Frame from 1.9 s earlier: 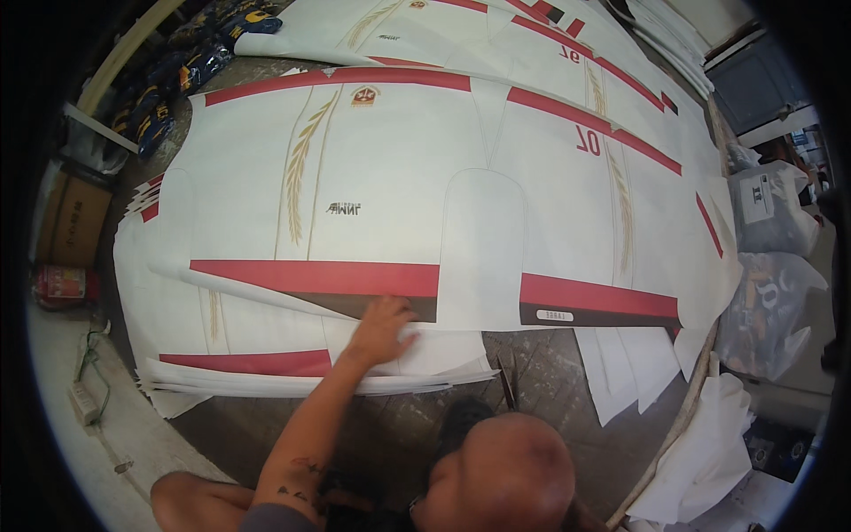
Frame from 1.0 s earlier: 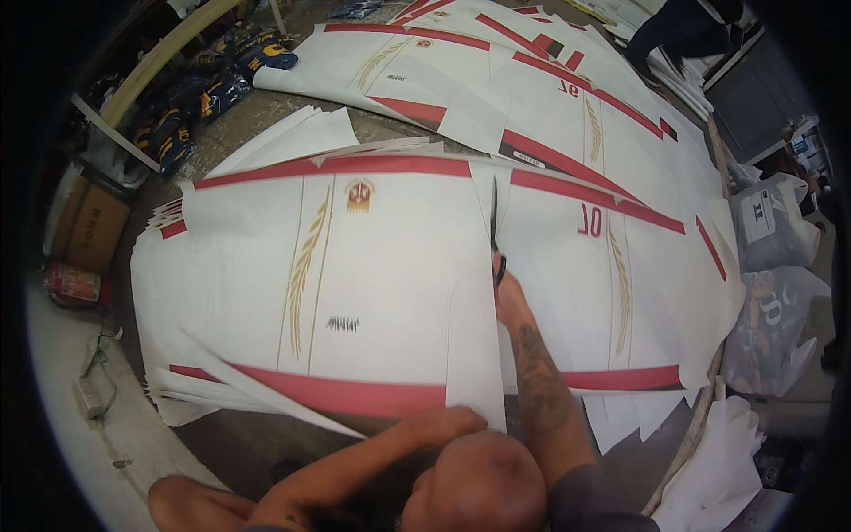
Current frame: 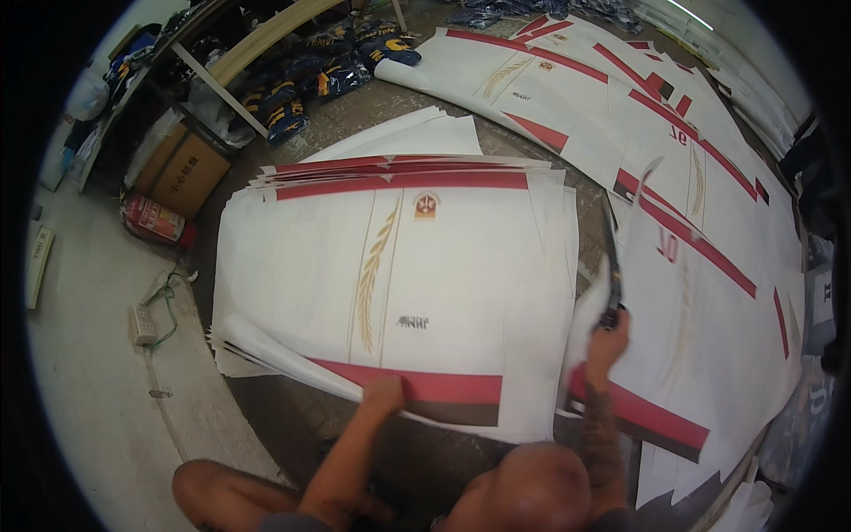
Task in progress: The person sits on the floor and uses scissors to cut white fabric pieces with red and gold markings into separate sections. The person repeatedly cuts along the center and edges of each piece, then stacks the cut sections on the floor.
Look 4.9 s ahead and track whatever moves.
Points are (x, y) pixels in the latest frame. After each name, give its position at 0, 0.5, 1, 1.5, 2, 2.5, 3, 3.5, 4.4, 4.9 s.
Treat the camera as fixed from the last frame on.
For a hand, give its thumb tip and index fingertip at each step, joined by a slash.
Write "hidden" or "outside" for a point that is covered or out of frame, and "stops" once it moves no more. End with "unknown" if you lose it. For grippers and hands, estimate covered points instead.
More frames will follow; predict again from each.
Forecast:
black tailor scissors: (614, 277) (480, 309) (615, 352) (565, 331) (537, 308) (610, 229) (608, 175) (620, 141) (566, 428) (600, 379)
white and red panel with crest: (392, 286) (276, 263) hidden hidden hidden hidden hidden hidden hidden hidden
white and red panel numbered 70: (672, 326) (492, 274) (474, 289) (412, 302) (390, 273) (394, 259) stops
white and red panel with crest: (512, 84) (512, 84) (512, 84) (512, 84) (512, 84) (512, 84) (512, 84) (521, 86) (542, 189) (527, 227)
white and red panel numbered 76: (689, 166) (689, 166) (689, 166) (689, 166) (689, 166) (689, 166) (680, 171) (691, 198) (717, 349) (714, 380)
left hand: (397, 401)/(395, 389) (385, 391)/(349, 373) (352, 336)/(300, 336) (299, 370)/(253, 377) (326, 360)/(323, 359) (525, 344)/(533, 307) (570, 364)/(578, 299) (571, 363)/(579, 299) (558, 321)/(552, 320) (564, 393)/(560, 389)
right hand: (605, 320)/(610, 309) (490, 352)/(502, 336) (606, 383)/(624, 376) (560, 371)/(573, 362) (529, 345)/(545, 338) (617, 267)/(626, 256) (627, 200)/(628, 194) (631, 173)/(636, 170) (550, 452)/(540, 452) (594, 401)/(568, 396)

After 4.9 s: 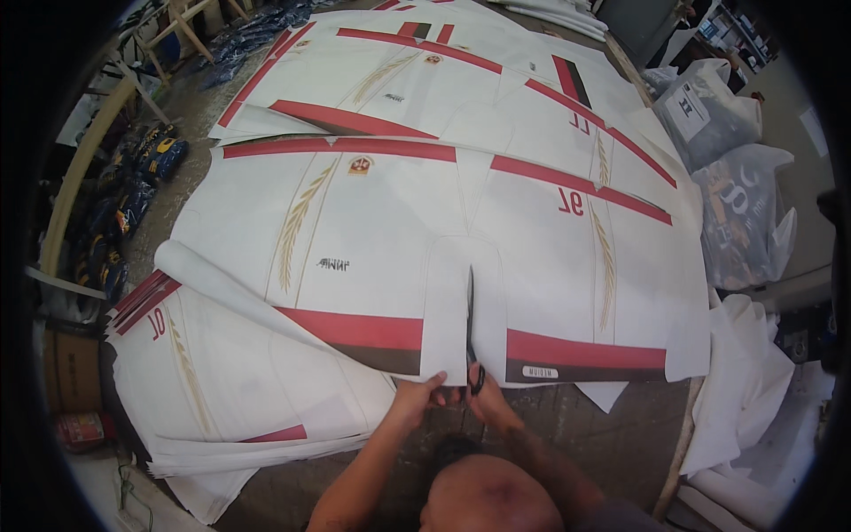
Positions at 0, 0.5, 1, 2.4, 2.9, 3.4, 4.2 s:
black tailor scissors: (471, 339) (484, 213) (486, 346) (510, 304) (473, 315) (444, 318) (353, 258)
white and red panel with crest: (326, 246) (329, 286) (317, 266) hidden hidden hidden hidden
white and red panel numbered 76: (592, 266) (589, 299) (579, 306) (289, 307) (277, 290) (226, 384) (213, 363)
left hand: (444, 373)/(440, 370) (447, 435)/(451, 442) (305, 345)/(304, 331) (220, 371)/(200, 361) (246, 365)/(242, 370) (215, 468)/(193, 480) (350, 388)/(335, 368)
right hand: (476, 363)/(452, 372) (483, 219)/(466, 226) (486, 375)/(510, 354) (512, 344)/(522, 337) (473, 354)/(486, 345) (450, 350)/(451, 333) (371, 294)/(381, 286)

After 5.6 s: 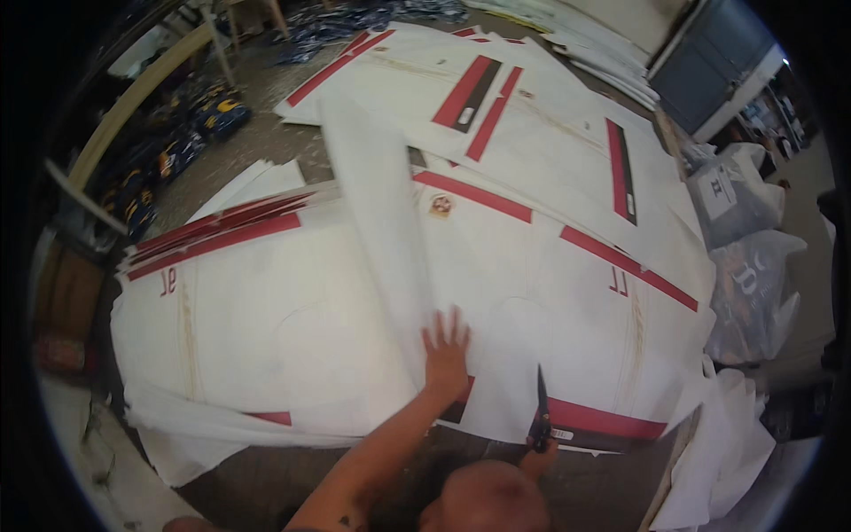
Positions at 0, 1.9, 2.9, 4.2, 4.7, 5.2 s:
black tailor scissors: (541, 412) (471, 430) (441, 249) (409, 338) (531, 357) (520, 360)
white and red panel with crest: (432, 279) (306, 272) (277, 326) hidden hidden hidden
white and red panel numbered 77: (618, 332) (569, 276) (553, 299) (288, 282) (261, 323) (275, 316)
left hand: (458, 358)/(466, 325) (417, 401)/(425, 386) (426, 425)/(427, 417) (252, 355)/(254, 369) (205, 408)/(194, 419) (216, 415)/(175, 413)
right hand: (531, 443)/(542, 438) (480, 482)/(479, 487) (433, 294)/(446, 283) (421, 383)/(424, 377) (531, 388)/(537, 381) (439, 360)/(461, 341)

